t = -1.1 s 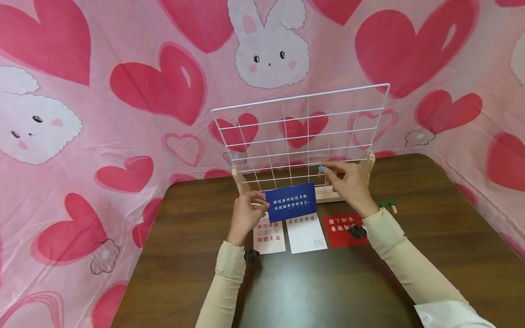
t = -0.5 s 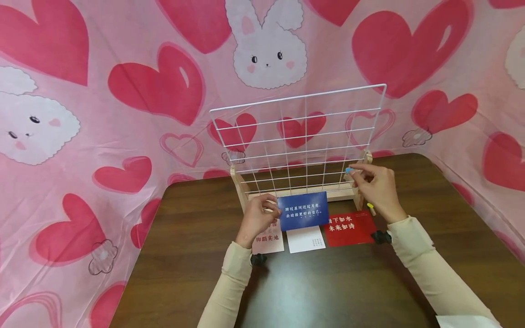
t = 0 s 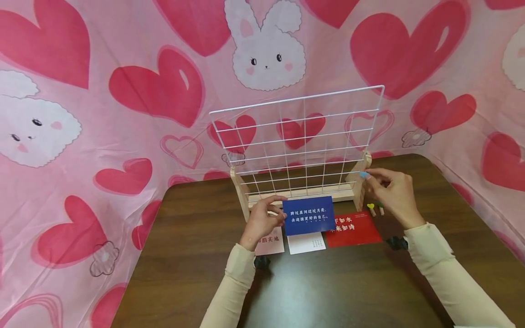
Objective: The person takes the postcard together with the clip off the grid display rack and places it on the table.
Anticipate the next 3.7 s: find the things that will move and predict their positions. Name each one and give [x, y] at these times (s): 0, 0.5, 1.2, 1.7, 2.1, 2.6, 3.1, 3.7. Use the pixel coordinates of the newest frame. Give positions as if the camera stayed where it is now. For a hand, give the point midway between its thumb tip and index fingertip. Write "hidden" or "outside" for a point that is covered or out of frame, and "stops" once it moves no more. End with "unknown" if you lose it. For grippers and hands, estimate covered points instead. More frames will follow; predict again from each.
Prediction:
blue postcard with white text: [309, 215] [319, 223] [329, 240] [341, 257] [343, 258] [348, 259] [354, 263] [360, 265]
wooden clip with light blue heart: [363, 177] [377, 187] [386, 191] [391, 195] [389, 204] [384, 216] [380, 218] [379, 220]
left hand: [286, 210] [297, 215] [308, 228] [317, 242] [318, 245] [322, 248] [325, 250] [331, 254]
right hand: [367, 175] [382, 184] [391, 189] [396, 193] [396, 203] [389, 216] [386, 219] [384, 219]

